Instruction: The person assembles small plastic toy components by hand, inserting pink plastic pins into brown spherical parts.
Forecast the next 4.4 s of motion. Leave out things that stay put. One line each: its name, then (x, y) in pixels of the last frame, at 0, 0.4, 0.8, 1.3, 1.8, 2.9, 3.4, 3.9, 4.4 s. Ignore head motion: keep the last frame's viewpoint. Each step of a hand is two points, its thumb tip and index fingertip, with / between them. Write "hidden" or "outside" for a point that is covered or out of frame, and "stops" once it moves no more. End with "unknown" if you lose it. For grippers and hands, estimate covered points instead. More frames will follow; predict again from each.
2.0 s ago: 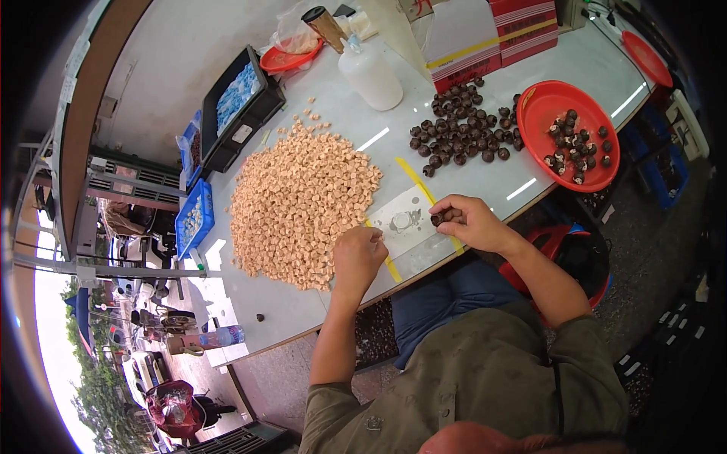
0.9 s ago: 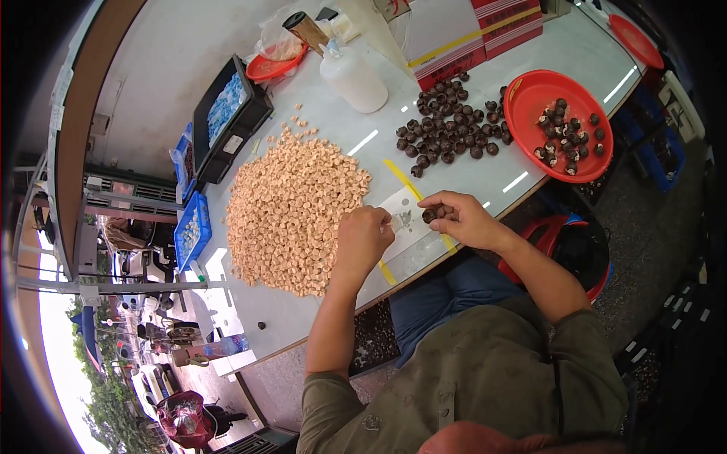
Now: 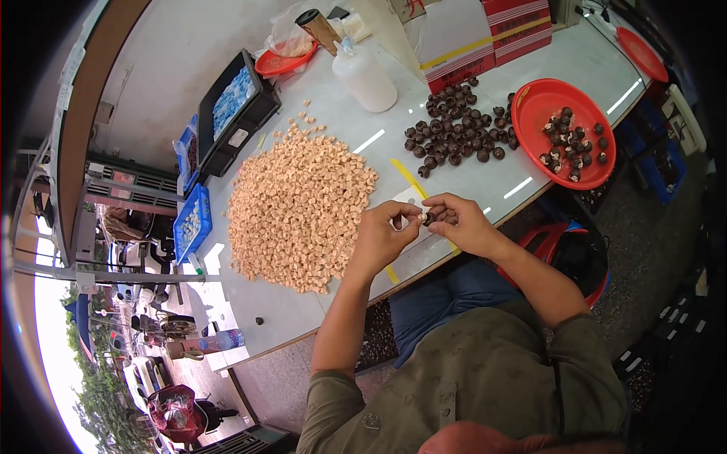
brown round toy part: (436, 216) (441, 212) (447, 215) (545, 155) hidden hidden hidden hidden hidden
brown round toy part: (424, 171) (424, 171) (424, 171) (424, 171) (424, 171) (447, 212) stops
small pink plastic pin: (424, 216) (434, 213) (434, 218) (537, 150) hidden hidden hidden hidden hidden
small pink plastic pin: hidden hidden hidden hidden hidden (387, 241) (391, 227) (395, 222) (394, 221)
left hand: (418, 221)/(416, 211) (417, 219)/(414, 206) (392, 223)/(387, 213) (355, 239)/(347, 233) (371, 243)/(365, 241) (386, 247)/(385, 239) (388, 231)/(384, 223) (392, 228)/(391, 219) (390, 226)/(389, 217)
right hand: (432, 228)/(424, 204) (436, 224)/(428, 201) (438, 223)/(432, 213) (535, 154)/(537, 142) (488, 159)/(485, 142) (443, 224)/(437, 208) (443, 222)/(437, 205) stops

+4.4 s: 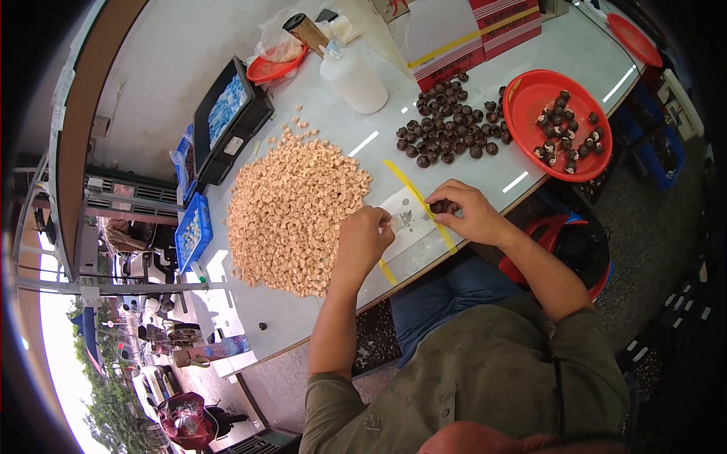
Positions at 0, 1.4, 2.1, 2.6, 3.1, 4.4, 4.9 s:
brown round toy part: (441, 207) (433, 211) (461, 194) hidden hidden hidden hidden
brown round toy part: (476, 151) (476, 151) (476, 151) (476, 151) (470, 163) (443, 209) (443, 207)
small pink plastic pin: (391, 221) (428, 212) (454, 198) hidden hidden hidden hidden
left hand: (387, 227)/(386, 218) (409, 219)/(399, 203) (350, 229)/(346, 221) (361, 232)/(352, 236) (377, 241)/(369, 236) (388, 229)/(387, 222) (388, 227)/(387, 218)
right hand: (439, 218)/(429, 201) (431, 221)/(422, 200) (463, 196)/(455, 185) (531, 130)/(535, 117) (471, 170)/(470, 155) (441, 222)/(431, 204) (440, 220)/(430, 201)

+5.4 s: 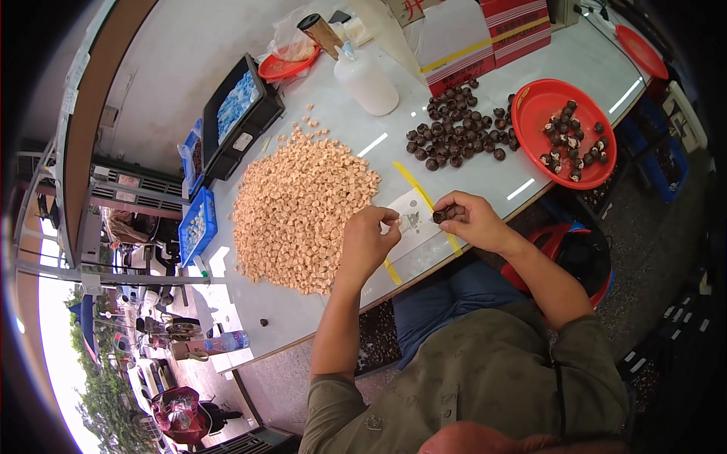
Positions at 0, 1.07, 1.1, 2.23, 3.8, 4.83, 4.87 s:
brown round toy part: (443, 215) (439, 217) (441, 216) (579, 137) hidden hidden hidden
small pink plastic pin: (399, 221) (436, 218) (438, 217) hidden hidden hidden hidden
left hand: (395, 226)/(394, 217) (418, 224)/(413, 210) (415, 224)/(409, 209) (372, 232)/(362, 227) (381, 238)/(373, 223) (399, 232)/(392, 230) (399, 231)/(391, 230)
right hand: (441, 226)/(433, 208) (437, 226)/(429, 205) (438, 224)/(431, 205) (582, 131)/(584, 124) (459, 191)/(451, 175) (446, 182)/(436, 172) (448, 187)/(438, 177)

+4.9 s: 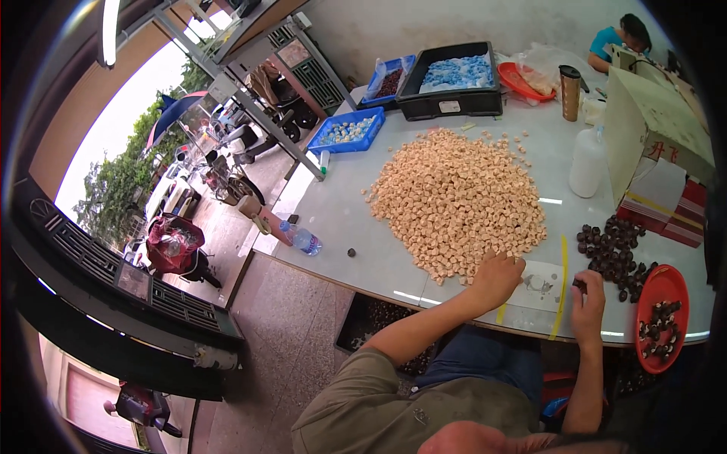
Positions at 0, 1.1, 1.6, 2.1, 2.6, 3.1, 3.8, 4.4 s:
brown round toy part: (579, 285) (560, 302) (559, 300) (558, 300) (555, 300) (555, 299) (564, 301) (596, 303)
small pink plastic pin: hidden (511, 277) (527, 280) (526, 279) (536, 282) (551, 291) (558, 297) hidden
left hand: (518, 283)/(515, 277) (507, 280)/(511, 274) (524, 281)/(528, 274) (522, 279)/(526, 273) (531, 283)/(535, 275) (546, 292)/(549, 284) (538, 278)/(540, 266) (503, 259)/(505, 251)
right hand: (578, 286)/(580, 273) (553, 307)/(558, 291) (551, 305)/(556, 290) (552, 304)/(557, 289) (548, 305)/(554, 290) (546, 305)/(556, 287) (557, 305)/(562, 290) (591, 305)/(592, 292)

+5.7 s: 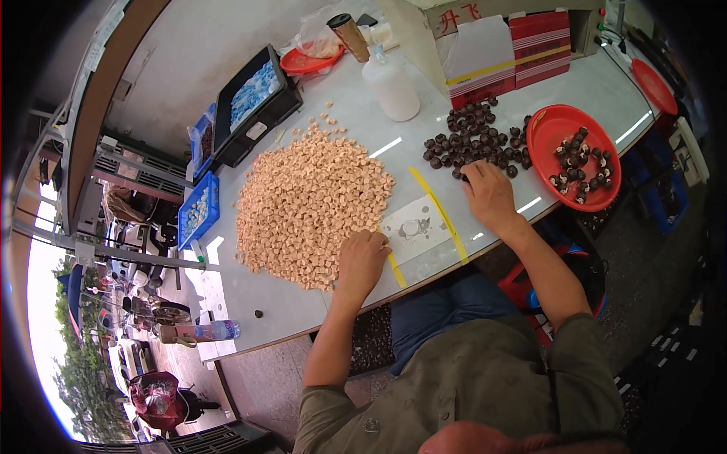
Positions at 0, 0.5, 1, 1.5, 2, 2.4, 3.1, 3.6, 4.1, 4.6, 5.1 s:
brown round toy part: (466, 177) (449, 227) (449, 231) (449, 228) (449, 227) (448, 227) (444, 231) (453, 223) (457, 222) (456, 252) (454, 256)
small pink plastic pin: hidden hidden (393, 242) (406, 228) (408, 227) (405, 226) (436, 230) (449, 223) (449, 224) (455, 250) hidden
left hand: (388, 249)/(382, 243) (388, 249)/(386, 244) (392, 245)/(388, 237) (402, 232)/(402, 223) (403, 233)/(404, 224) (400, 232)/(401, 223) (432, 232)/(433, 223) (426, 227)/(422, 211) (403, 226)/(398, 212) (453, 261)/(450, 229) (453, 274)/(445, 239)
right hand: (465, 185)/(467, 178) (447, 238)/(441, 221) (444, 242)/(441, 225) (443, 240)/(441, 223) (444, 241)/(440, 223) (445, 239)/(438, 218) (442, 239)/(436, 212) (449, 230)/(442, 210) (454, 229)/(448, 219) (460, 251)/(444, 243) (461, 264)/(447, 202)

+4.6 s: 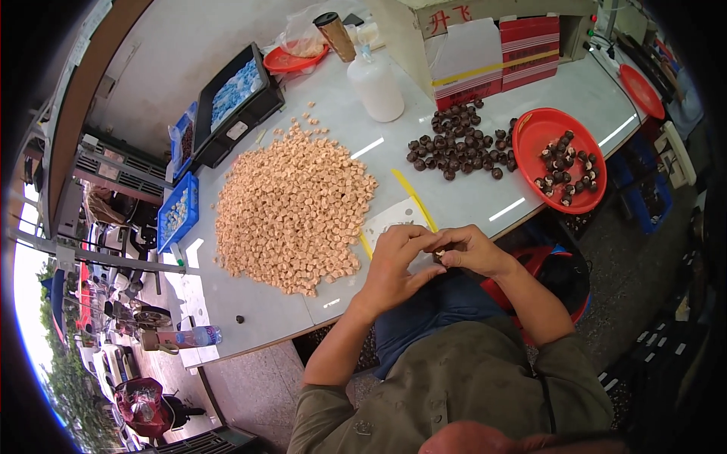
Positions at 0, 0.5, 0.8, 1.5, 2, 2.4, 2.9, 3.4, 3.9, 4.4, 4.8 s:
brown round toy part: (441, 255) (439, 259) (437, 263) (431, 267) (423, 269) (421, 272) (414, 281) (427, 289) (435, 281) (556, 176) hidden
small pink plastic pin: (440, 253) hidden hidden hidden (427, 268) (423, 268) (418, 279) (429, 287) (432, 282) hidden hidden
left hand: (438, 265)/(435, 232) (437, 277)/(429, 243) (439, 280)/(437, 251) (432, 276)/(429, 258) (430, 280)/(420, 258) (423, 279)/(420, 259) (419, 284)/(420, 267) (421, 291)/(423, 276) (423, 291)/(424, 274) (383, 264)/(378, 254) (359, 264)/(351, 256)
right hand: (444, 255)/(427, 246) (446, 268)/(431, 205) (445, 273)/(426, 212) (440, 275)/(416, 228) (440, 257)/(438, 255) (430, 275)/(425, 258) (428, 282)/(423, 269) (429, 297)/(424, 275) (429, 297)/(425, 271) (550, 181)/(557, 164) (434, 167)/(434, 134)

